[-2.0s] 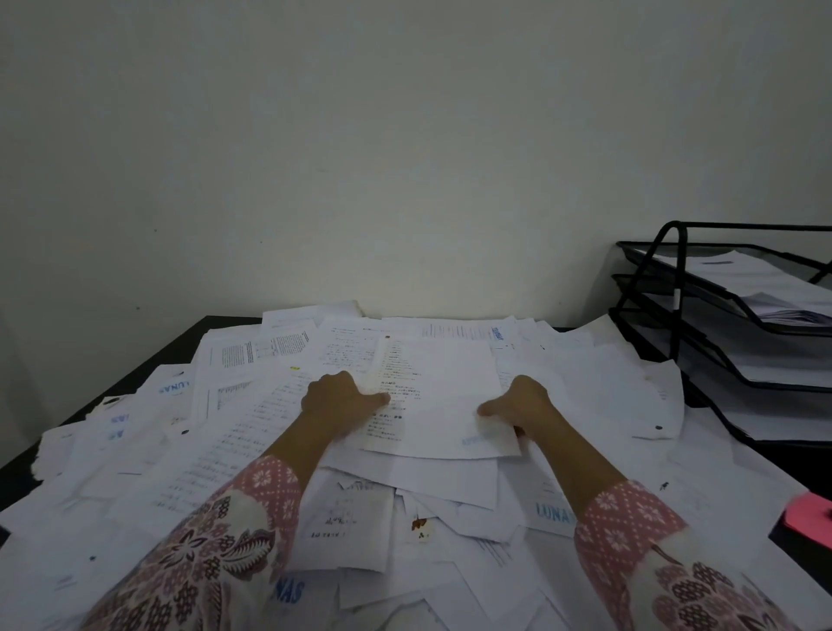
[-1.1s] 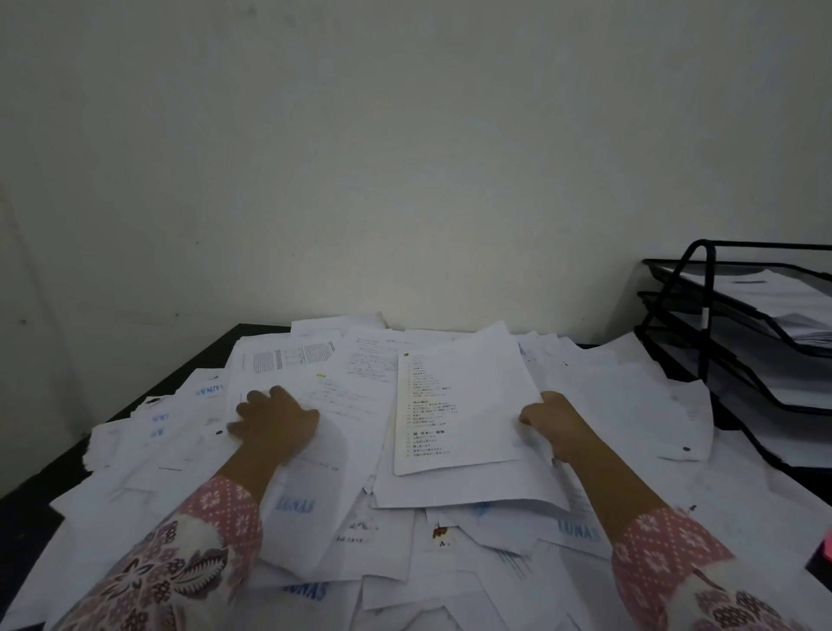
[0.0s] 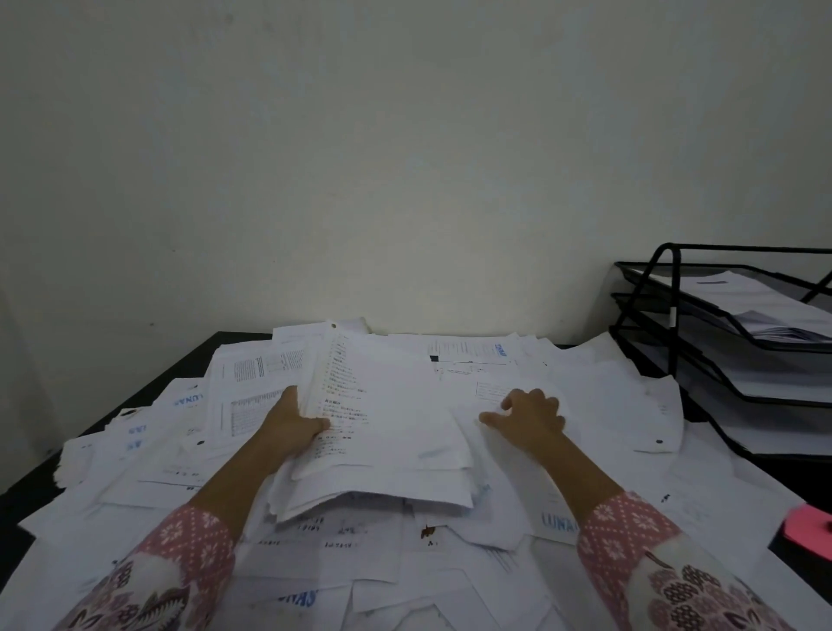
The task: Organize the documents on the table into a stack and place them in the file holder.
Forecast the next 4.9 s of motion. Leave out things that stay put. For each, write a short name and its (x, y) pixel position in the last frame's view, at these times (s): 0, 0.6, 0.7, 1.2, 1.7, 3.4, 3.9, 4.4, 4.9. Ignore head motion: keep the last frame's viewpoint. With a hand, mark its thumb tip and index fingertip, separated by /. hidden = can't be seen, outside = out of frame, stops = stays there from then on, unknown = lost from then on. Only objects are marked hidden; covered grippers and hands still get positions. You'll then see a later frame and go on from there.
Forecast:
paper stack with printed list on top: (380, 414) (410, 406) (420, 409) (483, 416) (519, 325) (581, 360) (655, 455) (786, 455) (815, 420)
left hand: (330, 417)/(306, 389) (362, 408)/(336, 384) (370, 409)/(347, 386) (418, 410)/(401, 386) (471, 331)/(439, 318) (522, 300)/(509, 288) (600, 407)/(589, 373) (704, 453)/(711, 427) (731, 424)/(732, 407)
right hand: (479, 412)/(505, 404) (556, 420)/(565, 432) (542, 429)/(566, 429) (553, 402)/(552, 409) (570, 332)/(580, 309) (673, 307)/(677, 308) (742, 403)/(730, 409) outside outside

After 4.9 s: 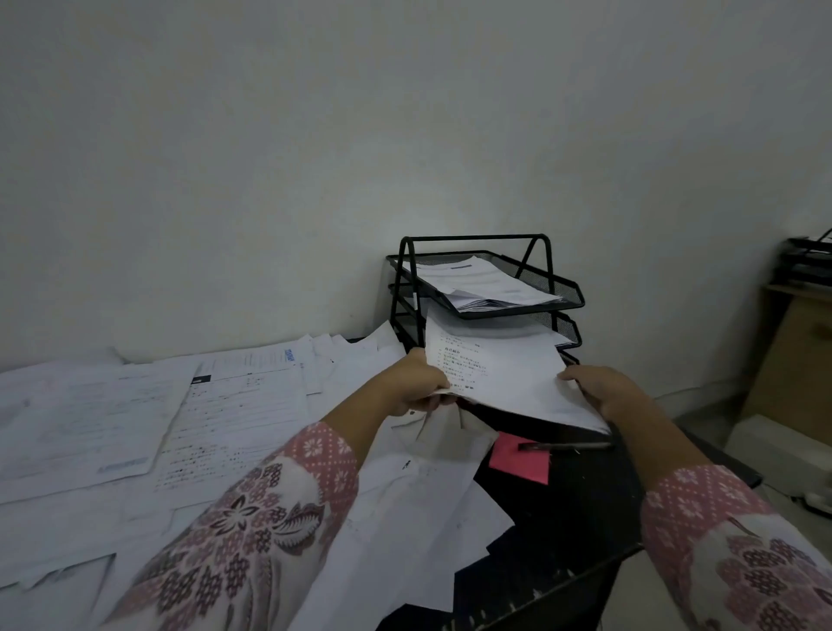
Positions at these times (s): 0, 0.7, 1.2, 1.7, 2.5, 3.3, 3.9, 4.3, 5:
paper stack with printed list on top: (501, 368) (510, 349) (496, 333) (485, 333) (473, 336) stops
paper stack with handwritten sheet on top: (85, 427) (85, 427) (85, 427) (85, 427) (85, 427) (177, 444) (228, 437) (207, 446) (183, 453)
left hand: (438, 387)/(445, 371) (437, 357)/(443, 365) (403, 442)/(395, 421) (404, 439)/(395, 420) (158, 463)/(142, 438) (212, 433)/(203, 447) (51, 463)/(28, 450) (23, 488)/outside (41, 460)/(16, 454)
right hand: (556, 378)/(558, 384) (548, 376)/(549, 360) (535, 336)/(542, 333) (525, 338)/(528, 330) (270, 443)/(312, 432) (293, 440)/(297, 432) (233, 459)/(267, 434) (230, 449)/(256, 423) (190, 447)/(221, 430)

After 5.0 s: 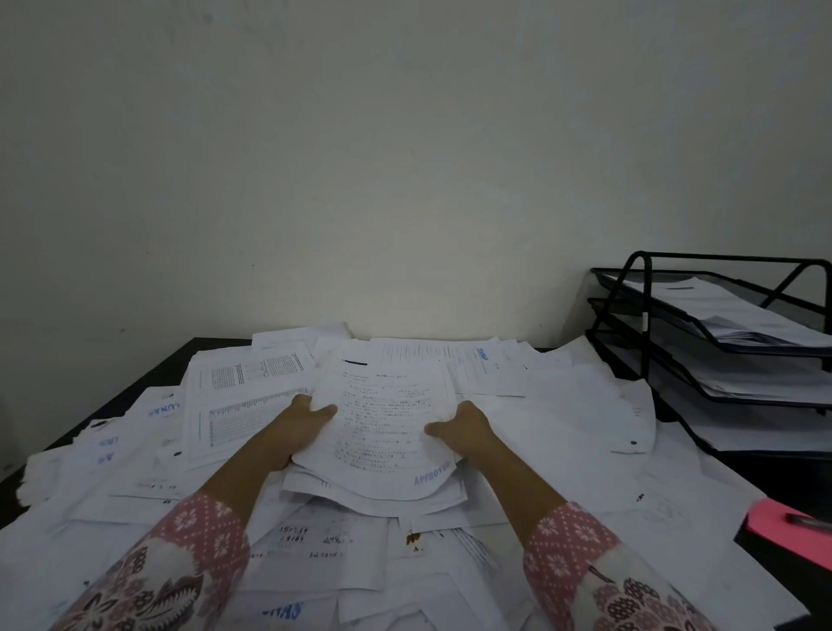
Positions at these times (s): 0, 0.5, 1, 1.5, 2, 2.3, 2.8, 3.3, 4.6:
paper stack with handwritten sheet on top: (383, 423) (400, 393) (461, 405) (462, 390) (457, 392) (472, 390) (459, 397) (356, 430) (361, 439)
left hand: (336, 407)/(313, 397) (349, 398)/(337, 374) (328, 419)/(309, 403) (335, 438)/(328, 440) (356, 419)/(341, 405) (351, 401)/(343, 403) (318, 386)/(316, 393) (256, 422)/(229, 405) (269, 419)/(237, 408)
right hand: (432, 423)/(450, 414) (458, 407)/(459, 401) (525, 417)/(527, 406) (522, 407)/(526, 398) (519, 415)/(522, 405) (534, 413)/(537, 401) (521, 418)/(523, 407) (419, 410)/(422, 400) (412, 427)/(412, 412)

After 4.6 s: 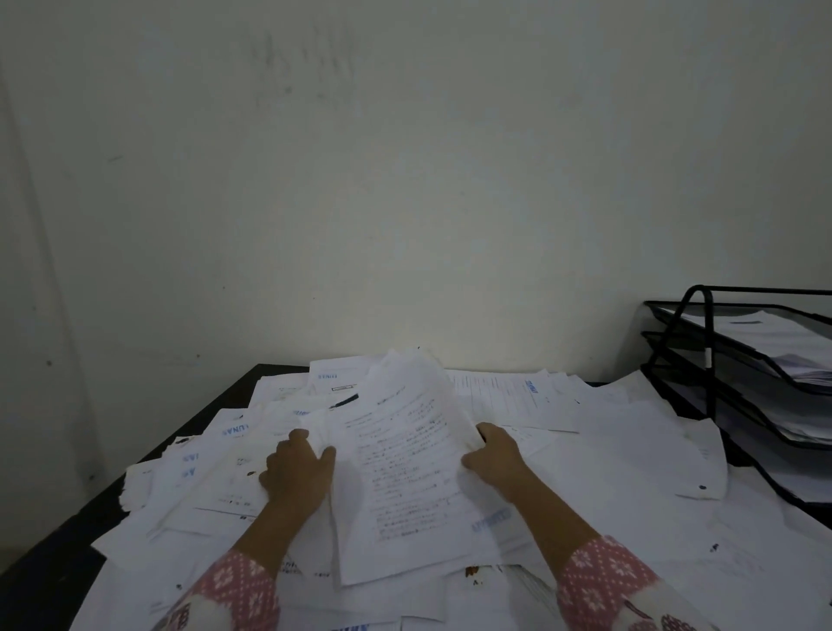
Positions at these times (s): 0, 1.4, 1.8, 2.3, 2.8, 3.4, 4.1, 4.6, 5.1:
paper stack with handwritten sheet on top: (410, 468) (491, 385) (532, 390) (622, 509) (727, 548) (809, 538) (806, 491) (793, 473) (804, 473)
left hand: (330, 443)/(301, 432) (455, 347)/(442, 346) (518, 367)/(483, 343) (620, 440)/(603, 418) (719, 527)/(720, 504) (804, 543)/(787, 523) (815, 519)/(804, 492) (709, 479)/(714, 467) (664, 499)/(668, 489)
right hand: (465, 458)/(464, 443) (579, 344)/(583, 337) (655, 344)/(655, 336) (780, 497)/(770, 487) outside outside outside outside outside

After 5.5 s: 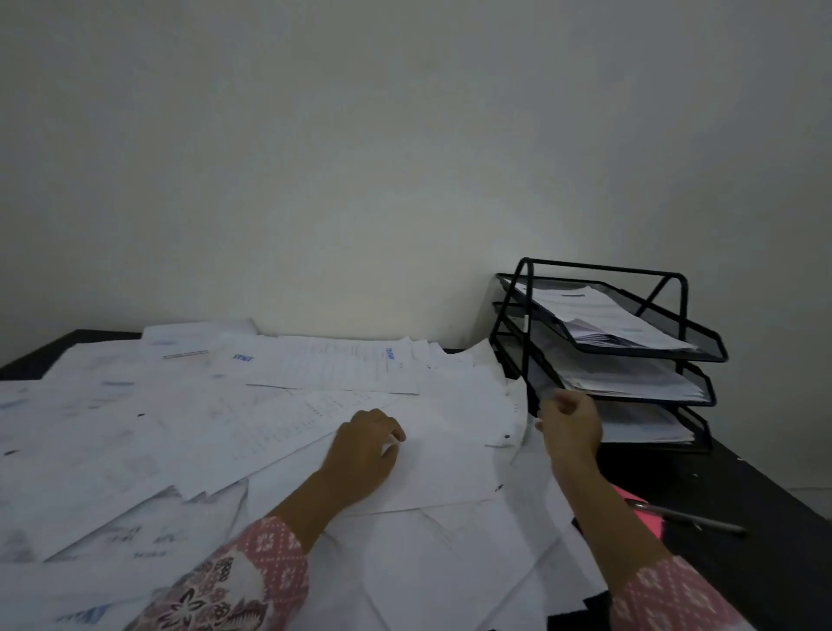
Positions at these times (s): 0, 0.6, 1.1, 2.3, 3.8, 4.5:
paper stack with blue-stamped lined form on top: (338, 364) (338, 364) (338, 364) (369, 372) (348, 430) (232, 449)
left hand: (392, 443)/(401, 438) (283, 445)/(276, 422) (257, 438)/(253, 455) (327, 401)/(321, 373) (169, 411)/(119, 407) (137, 410)/(99, 415)
right hand: (548, 406)/(552, 392) (374, 405)/(379, 399) (379, 391)/(389, 377) (418, 424)/(429, 418) (380, 424)/(403, 409) (273, 430)/(301, 417)

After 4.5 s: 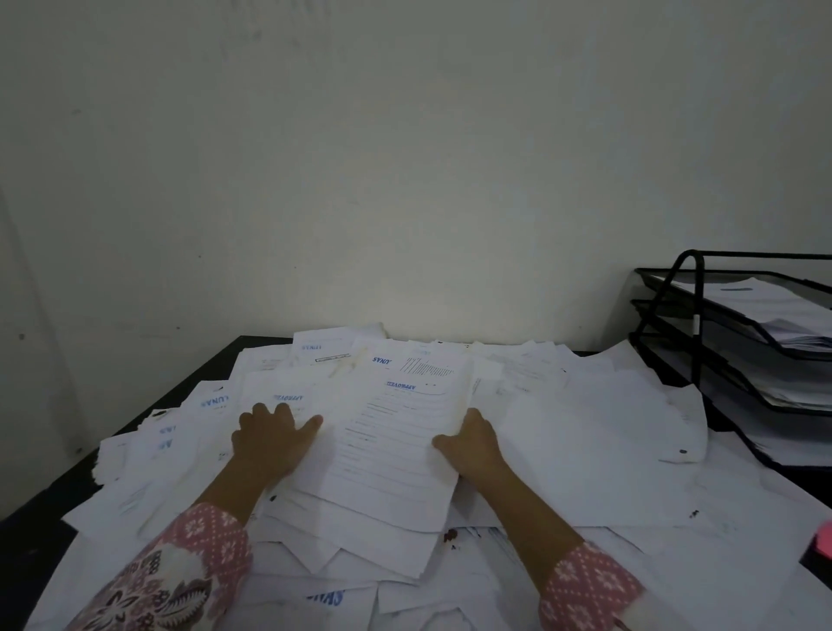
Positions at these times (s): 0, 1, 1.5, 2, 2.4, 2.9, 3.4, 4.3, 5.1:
paper stack with blue-stamped lined form on top: (383, 449) (419, 433) (446, 457) (440, 426) (449, 421) (437, 419) (432, 425) (505, 465) (546, 322)
left hand: (317, 412)/(284, 414) (361, 398)/(333, 389) (397, 442)/(384, 412) (386, 436)/(373, 404) (398, 430)/(380, 401) (383, 428)/(366, 400) (378, 431)/(361, 399) (448, 444)/(438, 417) (495, 310)/(476, 298)
right hand: (435, 435)/(456, 422) (465, 391)/(461, 371) (524, 404)/(530, 414) (614, 448)/(635, 454) (596, 467)/(602, 463) (573, 435)/(612, 435) (526, 440)/(558, 394) (572, 416)/(583, 443) (618, 328)/(631, 308)

